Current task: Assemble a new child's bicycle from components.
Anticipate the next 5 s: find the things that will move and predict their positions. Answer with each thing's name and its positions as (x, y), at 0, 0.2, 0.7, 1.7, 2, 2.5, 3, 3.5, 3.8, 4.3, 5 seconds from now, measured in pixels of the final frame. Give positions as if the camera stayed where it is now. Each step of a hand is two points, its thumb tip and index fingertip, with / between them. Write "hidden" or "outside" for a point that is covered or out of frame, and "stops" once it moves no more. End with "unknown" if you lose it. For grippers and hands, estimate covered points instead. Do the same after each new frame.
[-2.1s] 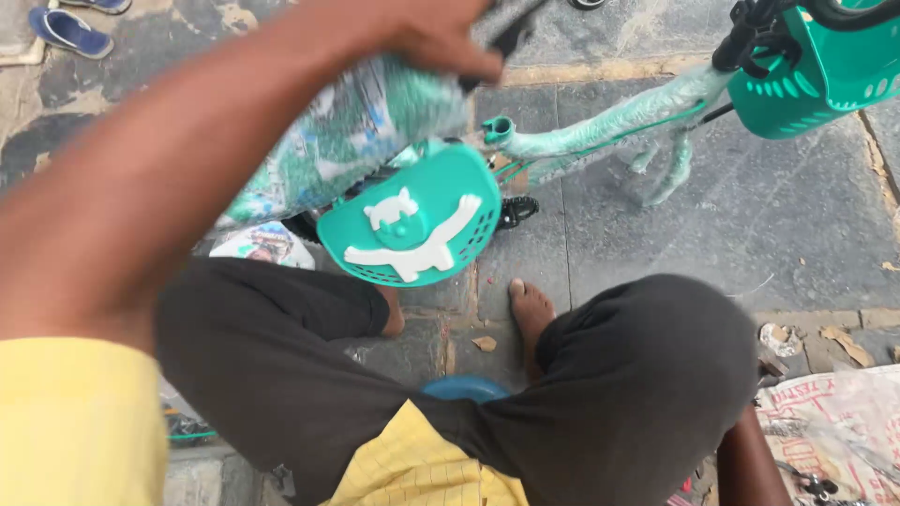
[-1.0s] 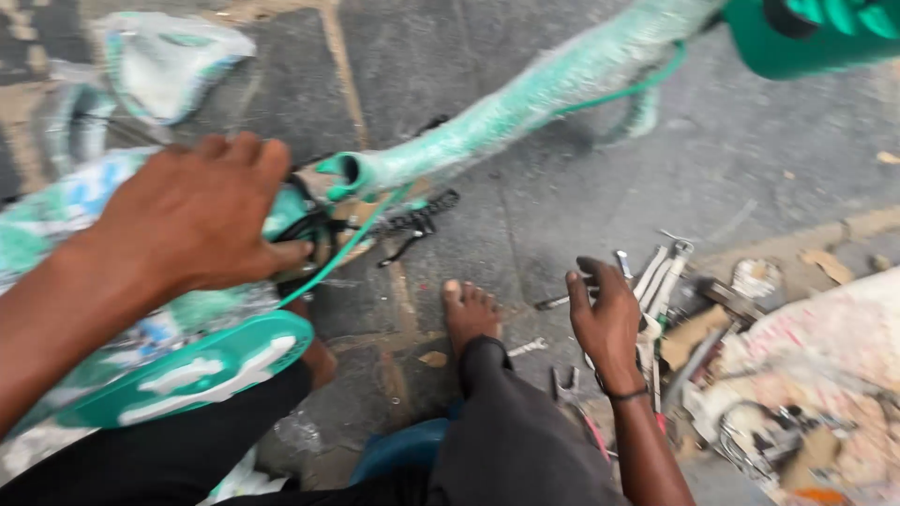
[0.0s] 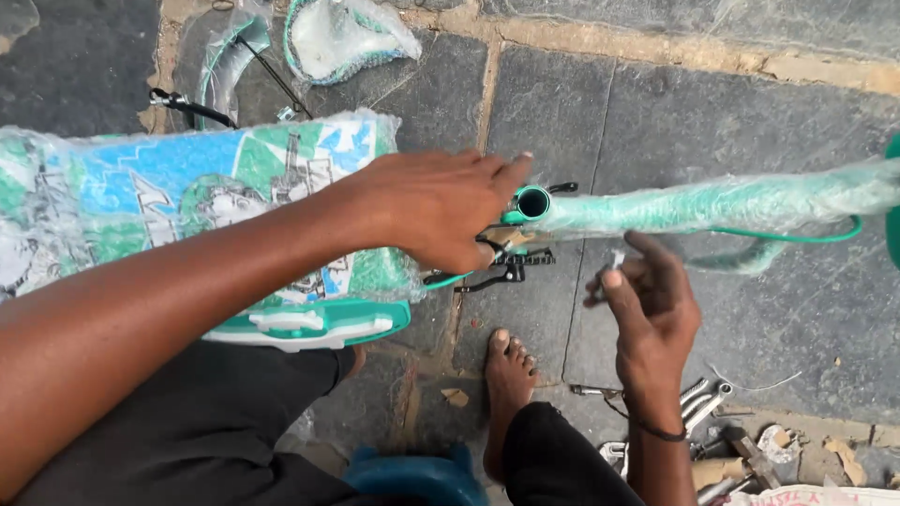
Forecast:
teal child's bicycle with padded rear seat: (532, 214) (499, 230) (499, 230) (499, 230) (499, 230) (499, 230) (499, 230) (499, 230) (498, 214) stops
silver bolt: (615, 263) (576, 165) (519, 168) (516, 166) (518, 167) (512, 164) (500, 156) (530, 113) (528, 124) (492, 172) (476, 200)
left hand: (476, 255)/(515, 158) (497, 240)/(508, 158) (512, 177)/(495, 178) (506, 172)/(492, 173) (505, 172)/(491, 171) (503, 169)/(496, 161) (501, 172)/(491, 166) (495, 235)/(458, 198) (436, 255)/(440, 183) (444, 252)/(441, 198) (446, 254)/(441, 196)
right hand: (612, 274)/(624, 243) (581, 166)/(583, 131) (549, 163)/(537, 163) (541, 174)/(532, 157) (546, 177)/(537, 160) (539, 161)/(528, 160) (515, 163)/(514, 165) (535, 126)/(543, 107) (523, 135)/(537, 127) (492, 173)/(502, 150) (480, 185)/(478, 185)

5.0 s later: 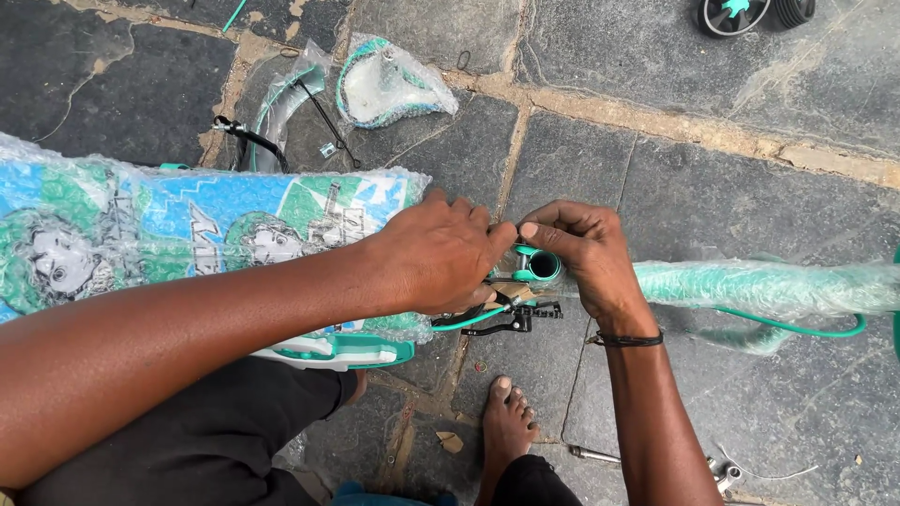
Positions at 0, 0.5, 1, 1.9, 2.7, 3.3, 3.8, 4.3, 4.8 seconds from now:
left hand: (484, 294)/(485, 237) (482, 293)/(487, 237) (485, 296)/(488, 236) (480, 295)/(491, 232) (508, 262)/(501, 242) (507, 263)/(504, 252) (494, 256)/(496, 252) (491, 251)/(493, 253) (501, 250)/(500, 250)
right hand: (526, 232)/(523, 231) (543, 228)/(525, 212) (541, 226)/(527, 208) (535, 234)/(526, 235) (477, 336)/(484, 298) (488, 322)/(484, 260) (497, 321)/(492, 292) (505, 313)/(491, 292) (499, 305)/(487, 295)

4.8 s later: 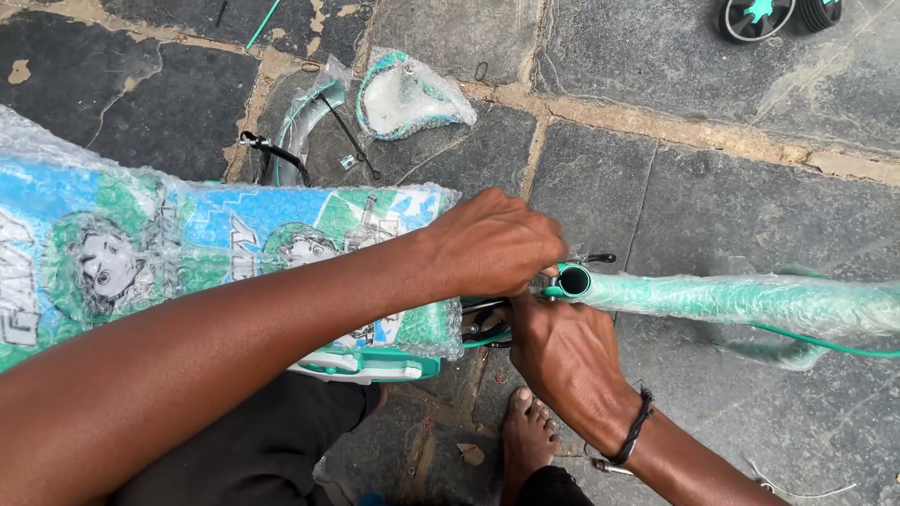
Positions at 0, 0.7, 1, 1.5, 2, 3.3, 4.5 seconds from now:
teal child's bicycle with padded rear seat: (574, 287) (582, 271) (567, 263) (561, 270) (566, 274) (561, 277) (567, 296)
left hand: (536, 264)/(535, 264) (554, 244)/(556, 241) (545, 229)/(544, 227) (524, 253)/(523, 246) (518, 264)/(538, 244) (547, 271)/(556, 257) (578, 302)/(547, 253)
right hand: (534, 318)/(521, 308) (550, 358)/(567, 359) (485, 277)/(474, 293) (506, 292)/(491, 283) (505, 287)/(523, 289) (491, 284)/(461, 311) (527, 299)/(485, 304)

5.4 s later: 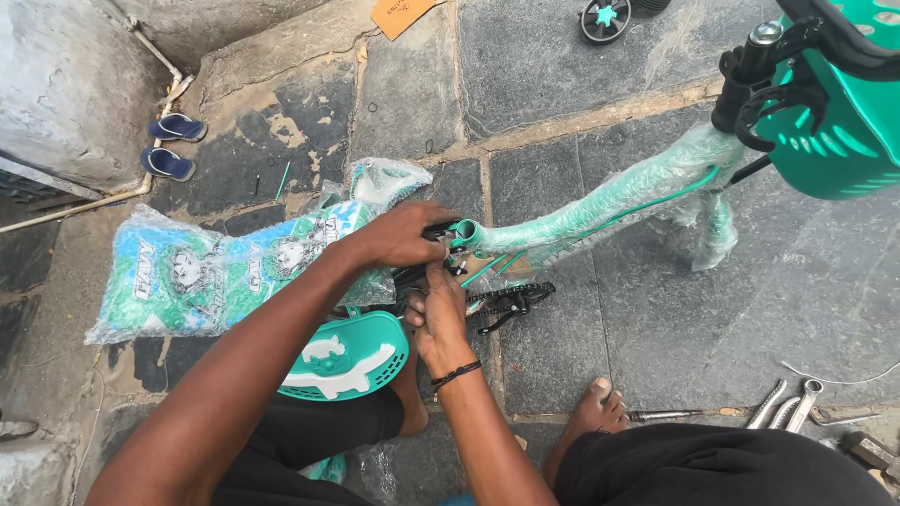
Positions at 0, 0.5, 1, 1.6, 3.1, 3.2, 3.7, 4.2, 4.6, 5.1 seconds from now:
left hand: (444, 247)/(459, 212) (466, 219)/(450, 229) (453, 215)/(454, 224) (451, 211)/(460, 217) (433, 232)/(433, 244) (429, 235)/(423, 247) (452, 223)/(443, 240) (449, 210)/(442, 234) (453, 225)/(440, 241) (434, 229)/(415, 250)
right hand: (437, 258)/(423, 267) (440, 253)/(420, 266) (435, 248)/(413, 261) (442, 247)/(415, 263) (433, 272)/(404, 283) (425, 265)/(399, 281) (424, 264)/(401, 278) (427, 267)/(403, 286) (424, 264)/(400, 281) (429, 265)/(398, 289)

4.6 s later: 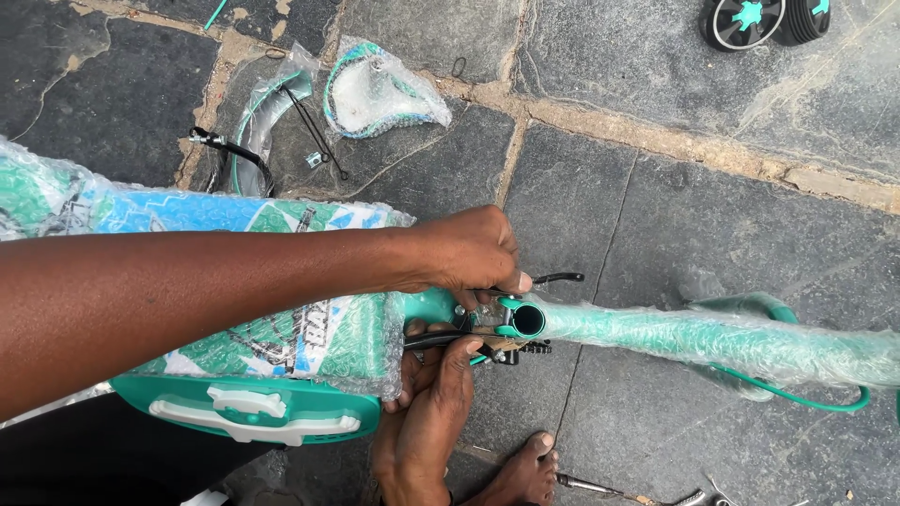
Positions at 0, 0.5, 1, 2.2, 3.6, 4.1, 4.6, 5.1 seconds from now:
teal child's bicycle with padded rear seat: (529, 323) (526, 319) (516, 326) (537, 323) (548, 325) (532, 314) (537, 312) (551, 312)
silver bolt: (509, 305) (506, 300) (516, 307) (516, 307) (516, 307) (526, 309) (525, 307) (529, 302)
left hand: (527, 286)/(499, 295) (499, 279)/(457, 289) (433, 351)/(445, 277) (450, 333)/(471, 289) (469, 352)/(461, 305) (449, 315)/(471, 276) (466, 339)/(494, 273) (484, 328)/(522, 273)
right hand: (479, 341)/(428, 332) (478, 332)/(415, 333) (489, 340)/(461, 331) (627, 390)/(640, 381) (543, 382)/(524, 314) (501, 338)/(534, 281) (512, 332)/(534, 279) (557, 374)/(581, 307)

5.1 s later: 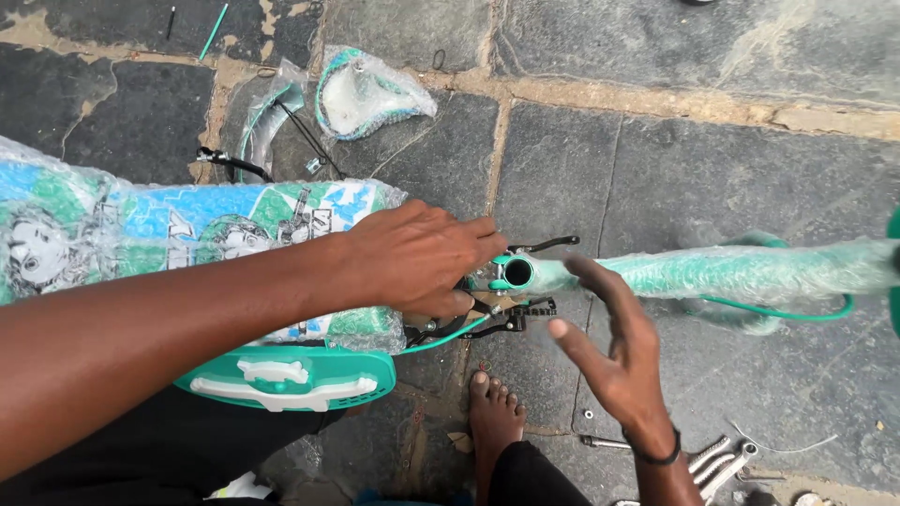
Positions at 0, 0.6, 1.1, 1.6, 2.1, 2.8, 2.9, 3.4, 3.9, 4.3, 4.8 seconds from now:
teal child's bicycle with padded rear seat: (517, 277) (561, 217) (576, 244) (563, 242) (559, 255) stops
silver slip-joint pliers: (707, 457) (707, 457) outside outside outside (698, 327) (707, 312) (663, 270) (654, 255) (645, 251) (624, 250)
left hand: (454, 302)/(489, 244) (503, 245)/(539, 187) (531, 267)/(563, 210) (522, 259)/(536, 220) (644, 372)/(661, 259) (653, 323)/(675, 326) (647, 304)/(668, 304) (586, 281)/(628, 276) (581, 270)/(622, 265) (574, 266)/(617, 262) (566, 259)/(608, 252)
right hand: (535, 343)/(554, 272) outside outside/(711, 488) outside outside outside/(664, 475) outside/(770, 463) (730, 481)/(799, 374) (688, 440)/(747, 329) (668, 412)/(720, 307) (650, 391)/(661, 338)

